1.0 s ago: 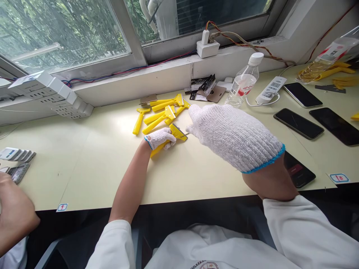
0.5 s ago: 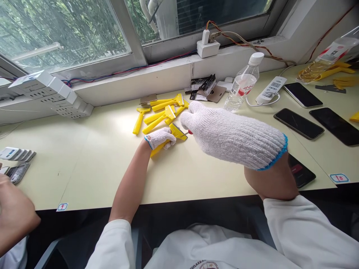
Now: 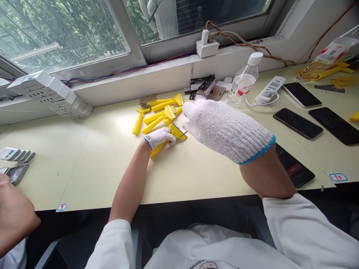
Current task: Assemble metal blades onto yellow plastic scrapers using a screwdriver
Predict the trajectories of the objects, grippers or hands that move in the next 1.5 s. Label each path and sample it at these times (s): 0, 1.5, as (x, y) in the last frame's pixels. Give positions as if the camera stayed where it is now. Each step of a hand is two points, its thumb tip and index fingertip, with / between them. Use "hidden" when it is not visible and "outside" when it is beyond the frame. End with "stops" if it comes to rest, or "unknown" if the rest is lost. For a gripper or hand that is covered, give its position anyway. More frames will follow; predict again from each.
right hand: (206, 105)/(216, 124) (186, 130)/(193, 135)

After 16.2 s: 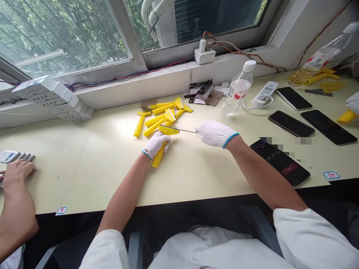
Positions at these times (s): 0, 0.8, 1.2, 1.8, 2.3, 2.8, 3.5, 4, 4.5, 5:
yellow plastic scraper: (162, 144) (162, 140) (161, 142) (163, 145) (165, 146) (165, 145) (169, 149) (177, 140) (164, 146) (163, 145)
red-handled screwdriver: (196, 132) (198, 127) (203, 133) (203, 133) (203, 133) (203, 133) (203, 133) (203, 133) (205, 133) (192, 132)
left hand: (172, 138)/(171, 142) (160, 126)/(172, 125) (163, 127)/(168, 124) (174, 138)/(171, 134) (176, 139)/(175, 136) (176, 139)/(175, 137) (178, 145)/(179, 143) (174, 142)/(176, 142) (172, 141)/(172, 134) (170, 136)/(168, 129)
right hand: (193, 132)/(197, 129) (184, 137)/(185, 129) (179, 137)/(177, 128) unknown

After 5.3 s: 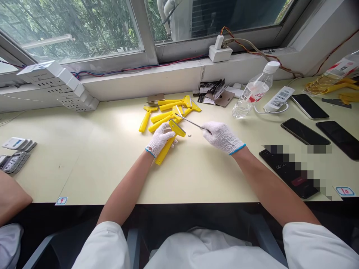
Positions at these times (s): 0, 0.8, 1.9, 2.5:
red-handled screwdriver: (204, 129) (208, 122) (204, 132) (205, 132)
left hand: (176, 134)/(174, 127) (180, 136)/(172, 135) (176, 130)/(170, 133) (175, 134)/(170, 136)
right hand: (204, 130)/(199, 129) (209, 123)/(207, 126) (201, 136)/(205, 133) (204, 137)/(206, 131)

